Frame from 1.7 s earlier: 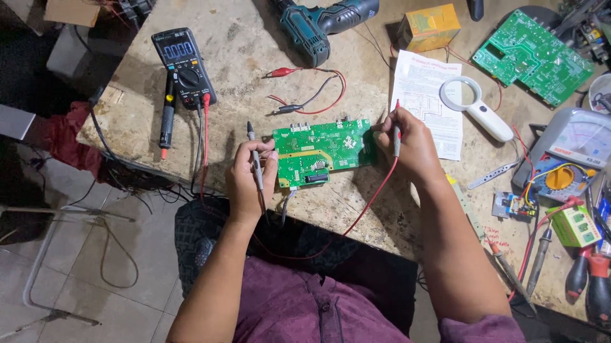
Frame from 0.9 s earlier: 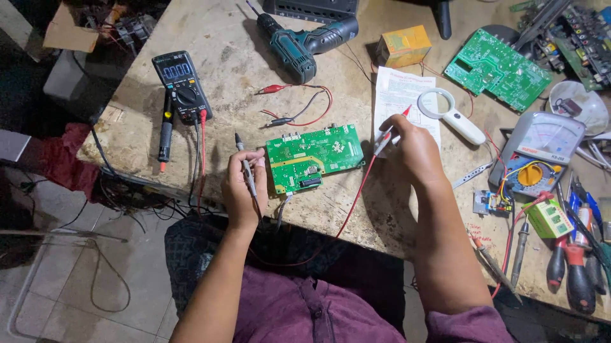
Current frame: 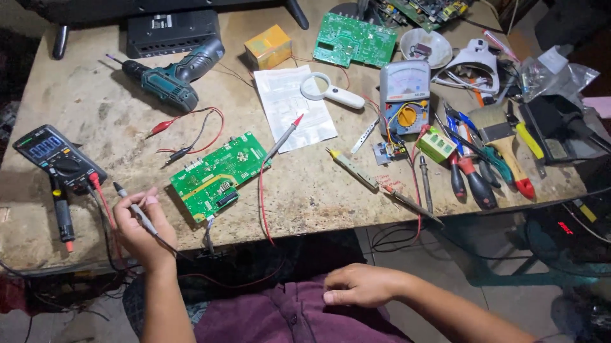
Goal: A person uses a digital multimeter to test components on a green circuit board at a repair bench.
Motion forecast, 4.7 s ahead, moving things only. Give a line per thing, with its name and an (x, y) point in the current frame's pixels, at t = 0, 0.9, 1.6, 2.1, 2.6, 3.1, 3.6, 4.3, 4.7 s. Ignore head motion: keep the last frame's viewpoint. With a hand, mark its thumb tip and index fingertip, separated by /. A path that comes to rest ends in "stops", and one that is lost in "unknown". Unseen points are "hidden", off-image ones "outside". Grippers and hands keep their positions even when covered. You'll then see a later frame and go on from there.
red-tipped multimeter probe: (284, 137) (284, 137) (284, 137) (284, 137) (284, 137) (282, 139) (286, 109) (281, 132) (283, 126)
black-tipped multimeter probe: (136, 210) (139, 208) (137, 209) (136, 209) (138, 208) (131, 209) (135, 203) (150, 202) (141, 206)
left hand: (148, 201)/(143, 198) (150, 199)/(144, 195) (146, 199)/(146, 197) (148, 200)/(146, 197) (149, 199)/(147, 197) (134, 199)/(137, 191) (139, 193)/(143, 186) (172, 193)/(161, 187) (173, 197)/(156, 191)
right hand: (324, 301)/(337, 300) (354, 293)/(347, 294) (352, 304)/(341, 301) (344, 294)/(352, 298) (337, 285)/(341, 292) (290, 137)/(277, 128) (267, 108)/(271, 107) (262, 148)/(264, 137) (260, 147)/(266, 130)

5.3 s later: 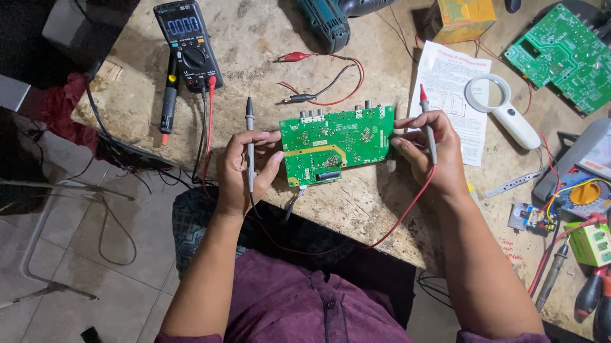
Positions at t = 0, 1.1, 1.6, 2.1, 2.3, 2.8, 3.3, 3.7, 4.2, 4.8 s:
green circuit board with yellow transformer: (336, 144) (336, 143) (334, 142) (335, 143) (334, 143) (343, 156) (342, 157) (342, 158) (338, 154) (340, 151)
left hand: (285, 153)/(269, 138) (283, 153)/(268, 134) (284, 152)/(269, 135) (284, 152)/(268, 135) (284, 152)/(268, 135) (291, 159)/(278, 142) (292, 159)/(279, 142) (291, 159)/(278, 143) (286, 154)/(274, 136) (277, 140)/(275, 133)
right hand: (393, 140)/(413, 125) (396, 142)/(418, 128) (398, 143)/(418, 130) (398, 143)/(417, 131) (397, 143)/(416, 130) (375, 149)/(407, 131) (369, 152)/(405, 133) (370, 153)/(404, 134) (396, 147)/(409, 135) (401, 141)/(401, 141)

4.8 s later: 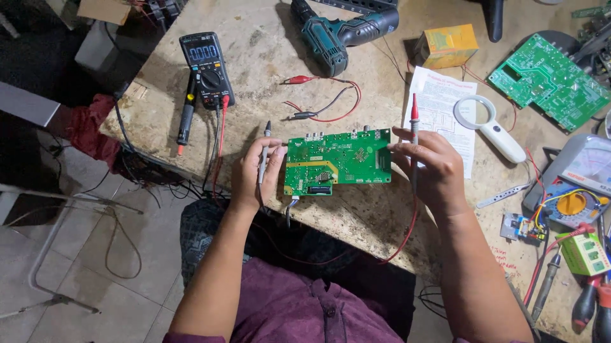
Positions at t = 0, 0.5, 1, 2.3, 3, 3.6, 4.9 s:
green circuit board with yellow transformer: (337, 160) (339, 167) (339, 167) (338, 170) (336, 171) (335, 171) (329, 172)
red-tipped multimeter probe: (414, 139) (412, 145) (426, 145) (400, 145) (406, 146) (401, 152) (378, 160)
black-tipped multimeter probe: (264, 153) (261, 220) (235, 194) (249, 142) (248, 141) (250, 142) (255, 143)
left hand: (280, 149)/(279, 144) (291, 214)/(274, 206) (265, 180)/(249, 179) (273, 140)/(264, 132) (271, 139)/(264, 132) (272, 142)/(265, 135) (279, 149)/(270, 138)
right hand: (392, 151)/(391, 151) (392, 159)/(390, 161) (397, 147)/(402, 145) (366, 158)/(387, 145) (377, 151)/(390, 146) (387, 158)/(386, 156) (387, 168)/(372, 162)

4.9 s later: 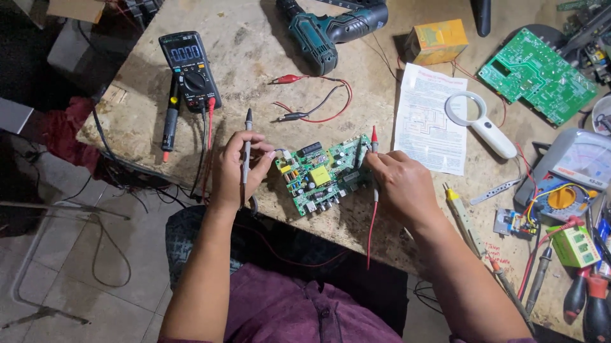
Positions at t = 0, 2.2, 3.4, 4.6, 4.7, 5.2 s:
red-tipped multimeter probe: (374, 160) (428, 146) (422, 147) (418, 146) (416, 147) (421, 144)
black-tipped multimeter probe: (247, 147) hidden (167, 89) (195, 113) (194, 117) (215, 179)
black digital multimeter: (190, 71) (190, 71) (195, 74) (202, 87) stops
right hand: (383, 168)/(368, 162) (417, 139)/(415, 125) (411, 140)/(408, 125) (402, 142)/(403, 128) (401, 143)/(402, 128) (407, 139)/(417, 121)

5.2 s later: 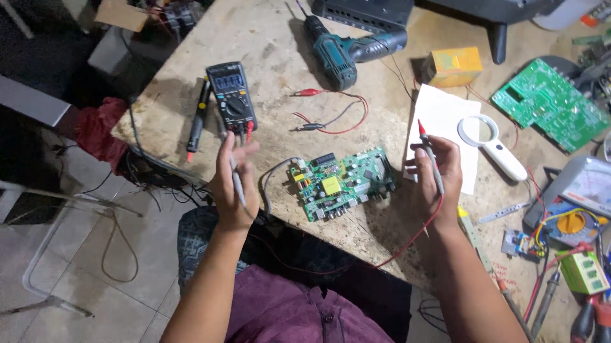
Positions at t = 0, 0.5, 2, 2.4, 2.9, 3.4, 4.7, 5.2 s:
red-tipped multimeter probe: (432, 159) (442, 156) (426, 167) (424, 167) (405, 180) (409, 178) (380, 182) (374, 181)
black-tipped multimeter probe: (235, 176) (280, 187) (304, 180) (304, 181) (308, 186) (297, 186) (284, 178) (286, 178)
left hand: (252, 162)/(237, 136) (296, 180)/(299, 167) (320, 175)/(318, 171) (319, 175)/(317, 171) (325, 184)/(324, 180) (313, 185)/(314, 181) (296, 171)/(297, 168) (299, 172)/(300, 168)
right hand: (418, 153)/(428, 137) (430, 147)/(425, 139) (410, 163)/(405, 170) (404, 163)/(401, 171) (386, 174)/(385, 178) (389, 173)/(389, 176) (360, 177)/(359, 172) (356, 178)/(355, 171)

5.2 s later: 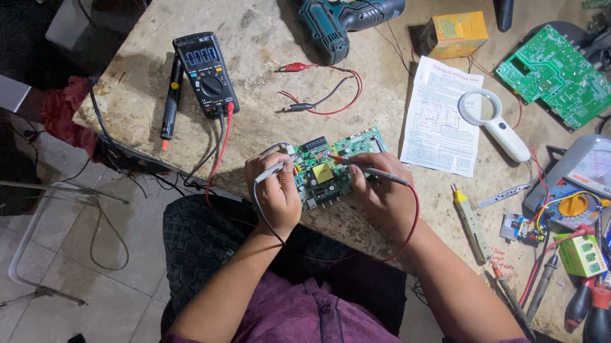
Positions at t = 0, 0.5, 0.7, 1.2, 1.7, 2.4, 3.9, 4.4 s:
red-tipped multimeter probe: (370, 171) (363, 171) (363, 171) (362, 171) (358, 164) (357, 143) (356, 148) (357, 149)
right hand: (351, 167)/(349, 159) (345, 168)/(343, 157) (345, 170)/(343, 160) (345, 171)/(342, 160) (344, 167)/(342, 157) (340, 151)/(339, 148) (341, 158)/(340, 152) (341, 157)/(341, 151)

